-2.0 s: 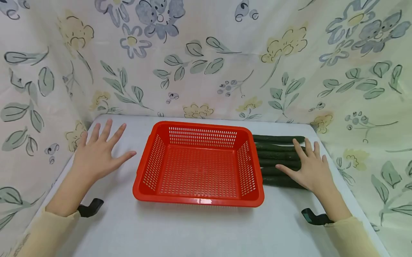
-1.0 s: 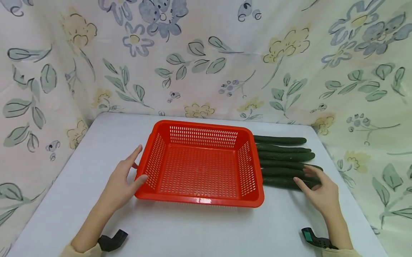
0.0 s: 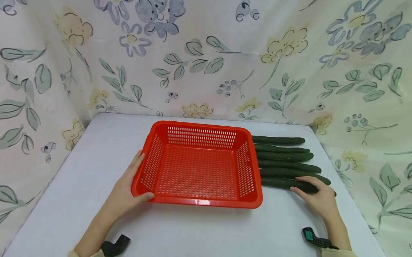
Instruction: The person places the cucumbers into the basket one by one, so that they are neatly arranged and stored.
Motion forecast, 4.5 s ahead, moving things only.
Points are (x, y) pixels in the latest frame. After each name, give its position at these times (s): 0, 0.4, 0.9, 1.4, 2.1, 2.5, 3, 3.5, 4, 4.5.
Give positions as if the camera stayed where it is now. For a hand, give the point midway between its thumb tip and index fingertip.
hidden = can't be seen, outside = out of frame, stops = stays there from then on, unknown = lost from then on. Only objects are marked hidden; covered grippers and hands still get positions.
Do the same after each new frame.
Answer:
dark green cucumber: (293, 184) (293, 185) (293, 185) (294, 185) (296, 182) (300, 180) (301, 175) (301, 169) (295, 160) (292, 150)
right hand: (294, 184) (295, 186) (295, 187) (296, 187) (301, 185) (306, 182) (307, 177) (305, 170) (300, 162) (298, 153)

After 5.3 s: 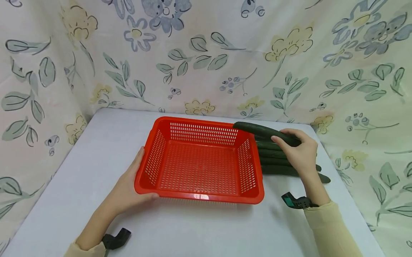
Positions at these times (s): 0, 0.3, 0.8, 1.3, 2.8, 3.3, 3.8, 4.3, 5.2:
dark green cucumber: (273, 134) (263, 127) (246, 117) (226, 109) (207, 139) (205, 141) stops
right hand: (278, 135) (268, 128) (250, 116) (228, 109) (200, 140) (200, 141) (201, 147) (207, 146) (210, 136)

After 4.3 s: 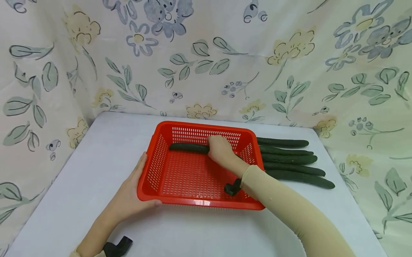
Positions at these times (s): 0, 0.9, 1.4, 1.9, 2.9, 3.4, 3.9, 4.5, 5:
right hand: (209, 150) (212, 140) (248, 135) (282, 149) (294, 174) (293, 178) (294, 177) (294, 178) (296, 176)

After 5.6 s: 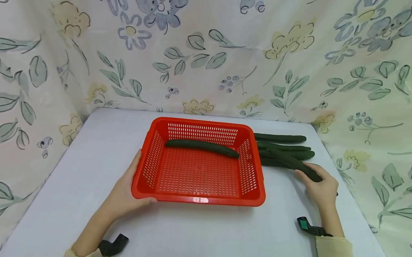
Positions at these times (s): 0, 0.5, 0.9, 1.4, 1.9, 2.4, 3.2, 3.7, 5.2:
dark green cucumber: (300, 166) (301, 162) (295, 155) (281, 141) (267, 126) (248, 118) (215, 114) (202, 124) (200, 149)
right hand: (302, 167) (302, 163) (294, 155) (283, 142) (269, 127) (249, 118) (214, 114) (200, 124) (197, 149)

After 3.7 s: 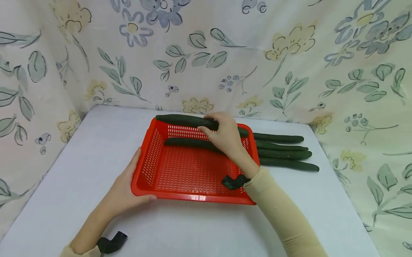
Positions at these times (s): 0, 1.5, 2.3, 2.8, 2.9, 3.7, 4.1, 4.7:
dark green cucumber: (203, 123) (200, 148) (200, 151) stops
right hand: (200, 122) (196, 147) (196, 151) (197, 152) (197, 152) (219, 140) (252, 139) (278, 156)

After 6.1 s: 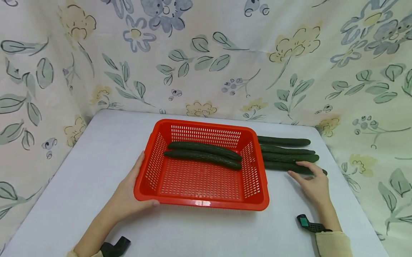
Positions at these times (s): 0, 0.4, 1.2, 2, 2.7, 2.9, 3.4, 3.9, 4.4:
dark green cucumber: (291, 167) (290, 168) (290, 170) (290, 170) (293, 167) (294, 167) (296, 164) (297, 162) (298, 161)
right hand: (294, 169) (296, 171) (295, 171) (295, 171) (299, 170) (301, 169) (304, 168) (305, 167) (306, 165)

